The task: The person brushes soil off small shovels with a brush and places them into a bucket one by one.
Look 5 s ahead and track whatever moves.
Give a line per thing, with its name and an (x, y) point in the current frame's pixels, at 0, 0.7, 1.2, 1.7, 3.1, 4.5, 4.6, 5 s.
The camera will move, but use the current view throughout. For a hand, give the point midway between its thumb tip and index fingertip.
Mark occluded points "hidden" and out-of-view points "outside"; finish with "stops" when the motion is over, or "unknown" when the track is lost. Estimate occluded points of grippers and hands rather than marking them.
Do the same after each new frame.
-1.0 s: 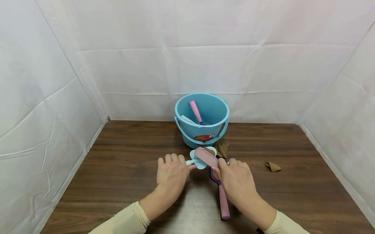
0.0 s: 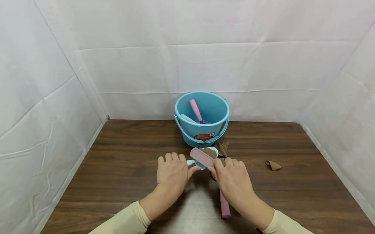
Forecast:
pink scrub brush: (208, 162) (207, 166) (227, 150) (212, 160) (231, 150) (220, 149) (223, 147) (203, 169)
light blue shovel: (191, 162) (191, 163) (192, 162) (192, 163) (193, 164) (194, 176) stops
brown clay soil piece: (210, 153) (212, 147) (202, 152) (191, 157) stops
left hand: (190, 165) (191, 167) (190, 168) (191, 167) (191, 170) (189, 173) stops
right hand: (217, 166) (216, 168) (232, 158) (220, 166) (237, 157) (226, 157) (228, 155) (212, 172)

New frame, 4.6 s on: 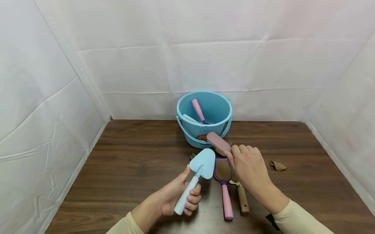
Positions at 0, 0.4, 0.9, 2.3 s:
pink scrub brush: (226, 148) (205, 170) (225, 147) (232, 155)
light blue shovel: (196, 178) (194, 177) (195, 181) (189, 150)
left hand: (191, 175) (193, 174) (191, 176) (189, 161)
right hand: (231, 156) (214, 173) (230, 158) (239, 162)

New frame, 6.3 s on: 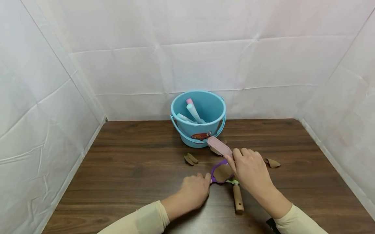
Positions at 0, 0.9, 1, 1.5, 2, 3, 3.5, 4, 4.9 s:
pink scrub brush: (226, 151) (223, 153) (223, 152) (215, 158) (209, 163) (216, 158) (224, 152) (206, 161) (206, 163)
purple shovel with pink handle: (212, 180) (200, 170) (198, 167) (195, 160) (193, 159) (193, 159) (188, 158) (190, 160) (191, 163)
brown clay soil piece: (222, 172) (212, 164) (211, 162) (207, 156) (209, 152) (205, 154) (199, 151) (205, 151) (203, 153)
left hand: (206, 181) (196, 170) (194, 167) (192, 161) (191, 161) (189, 160) (185, 162) (188, 162) (188, 164)
right hand: (233, 158) (230, 161) (229, 161) (222, 166) (215, 169) (224, 165) (230, 160) (215, 167) (213, 168)

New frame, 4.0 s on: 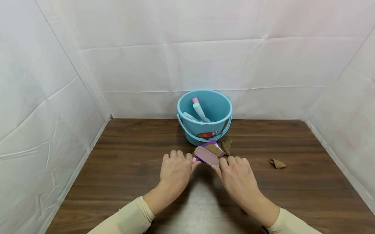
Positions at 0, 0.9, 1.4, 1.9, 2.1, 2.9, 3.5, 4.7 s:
pink scrub brush: (213, 160) (212, 162) (224, 151) (223, 153) (230, 150) (233, 150) (216, 156) (222, 148)
purple shovel with pink handle: (196, 159) (196, 162) (195, 161) (192, 161) (191, 163) (189, 165) (188, 167) (193, 172)
brown clay soil piece: (214, 150) (214, 152) (264, 154) stops
left hand: (194, 161) (194, 163) (192, 165) (190, 164) (189, 165) (186, 167) (187, 169) (191, 174)
right hand: (221, 166) (219, 167) (230, 159) (229, 160) (234, 158) (239, 158) (224, 164) (229, 156)

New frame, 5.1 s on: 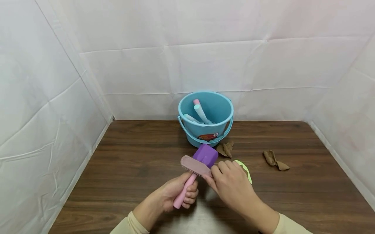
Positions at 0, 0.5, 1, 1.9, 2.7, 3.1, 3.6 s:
pink scrub brush: hidden (225, 146) (207, 161) (215, 153) (223, 149) (226, 151) (232, 151)
purple shovel with pink handle: hidden (193, 171) (194, 168) (195, 171) (191, 171) (191, 166) (193, 127)

